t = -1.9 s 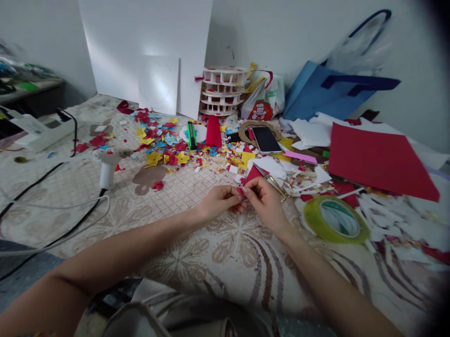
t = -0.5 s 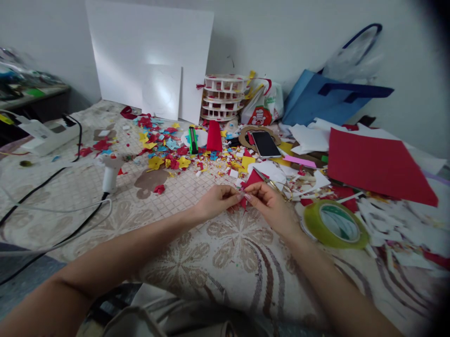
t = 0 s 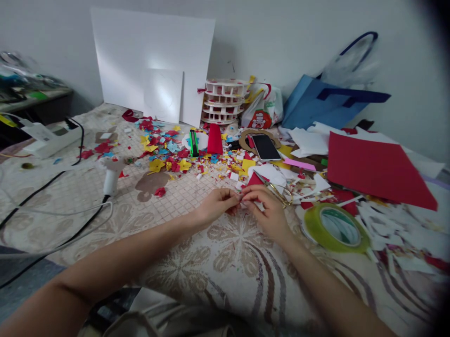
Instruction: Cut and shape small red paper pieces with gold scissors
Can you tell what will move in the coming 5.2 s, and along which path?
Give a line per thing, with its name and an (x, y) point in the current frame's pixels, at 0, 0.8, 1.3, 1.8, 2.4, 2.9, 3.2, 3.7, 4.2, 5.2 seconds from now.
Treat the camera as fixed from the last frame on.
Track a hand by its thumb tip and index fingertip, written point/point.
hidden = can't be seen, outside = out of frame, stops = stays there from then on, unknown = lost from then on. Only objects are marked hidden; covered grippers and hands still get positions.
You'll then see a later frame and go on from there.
right hand: (248, 201)/(244, 202) (246, 196)/(246, 198) (247, 196)/(247, 197) (246, 197)/(247, 197) (246, 196)/(247, 197) (244, 196)/(243, 197) (247, 195)/(246, 200) (267, 188)/(261, 195) (248, 199)/(250, 210) (246, 201)/(246, 211)

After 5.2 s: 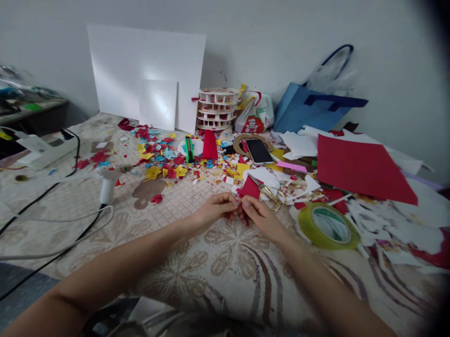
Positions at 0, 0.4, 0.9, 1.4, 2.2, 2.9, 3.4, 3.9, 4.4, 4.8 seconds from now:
small folded red paper piece: (240, 204) (237, 205) (238, 205) (236, 200) (231, 189) (230, 186) (244, 210) (244, 206) (243, 204) (238, 209)
gold scissors: (267, 192) (267, 192) (267, 192) (266, 192) (243, 209) (241, 211) (254, 197) (257, 197) (256, 198) (252, 202)
left hand: (241, 205)/(235, 210) (241, 203)/(235, 210) (242, 203)/(236, 210) (241, 203)/(232, 208) (233, 189)/(230, 193) (233, 190)/(232, 194) (246, 211)/(243, 215) (245, 211)/(240, 214) (247, 209)/(240, 212) (243, 203)/(236, 211)
right hand: (241, 204)/(241, 214) (239, 206)/(241, 215) (242, 202)/(244, 211) (271, 198)/(271, 195) (245, 213)/(248, 220) (239, 217)/(247, 222) (246, 203)/(247, 208) (247, 201)/(249, 208) (246, 202)/(248, 208) (243, 207)/(244, 213)

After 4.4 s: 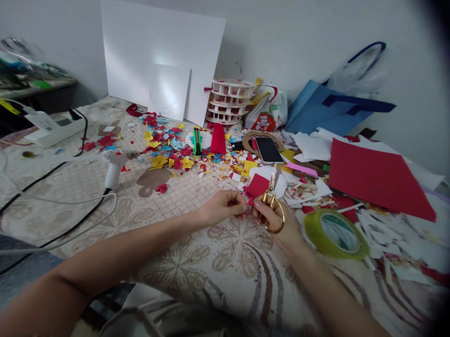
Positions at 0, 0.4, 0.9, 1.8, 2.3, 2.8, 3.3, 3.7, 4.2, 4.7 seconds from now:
small folded red paper piece: (250, 202) (245, 206) (248, 200) (241, 186) (242, 187) (242, 188) (241, 190) (240, 191) (239, 193) (237, 193)
gold scissors: (271, 198) (267, 201) (269, 198) (251, 210) (252, 210) (253, 211) stops
left hand: (255, 208)/(246, 210) (252, 201)/(243, 209) (252, 207)/(246, 209) (244, 188)/(240, 193) (245, 190)/(240, 194) (245, 191)/(241, 195) (245, 192)/(240, 194) (243, 194)/(238, 195) (239, 197)/(236, 198) (238, 199)/(236, 199)
right hand: (255, 201)/(255, 207) (251, 205)/(250, 211) (253, 202)/(253, 205) (244, 214)/(251, 224) (246, 212)/(253, 225) (246, 213)/(255, 226) (248, 215)/(257, 228) (248, 217)/(258, 228) (247, 221)/(258, 232) (252, 217)/(257, 231)

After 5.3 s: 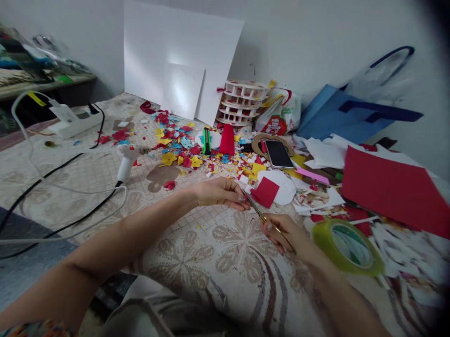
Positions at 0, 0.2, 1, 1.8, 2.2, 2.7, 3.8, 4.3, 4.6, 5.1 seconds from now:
small folded red paper piece: (245, 196) (246, 196) (244, 197) (246, 192) (246, 190) (244, 188) (242, 193) (238, 189) (240, 185) (244, 185)
left hand: (247, 201)/(243, 201) (248, 201)/(244, 200) (247, 201)/(243, 202) (247, 195)/(244, 194) (247, 192)/(242, 193) (244, 187)/(241, 190) (244, 190)/(243, 191) (242, 184)/(239, 188) (240, 181)/(238, 183) (239, 184)/(243, 182)
right hand: (260, 223)/(269, 237) (260, 222)/(268, 236) (256, 221)/(270, 234) (263, 213)/(263, 230) (261, 216)/(263, 231) (262, 220)/(268, 233) (256, 225)/(271, 238) (250, 221)/(263, 233) (254, 222)/(261, 233) (255, 219)/(262, 231)

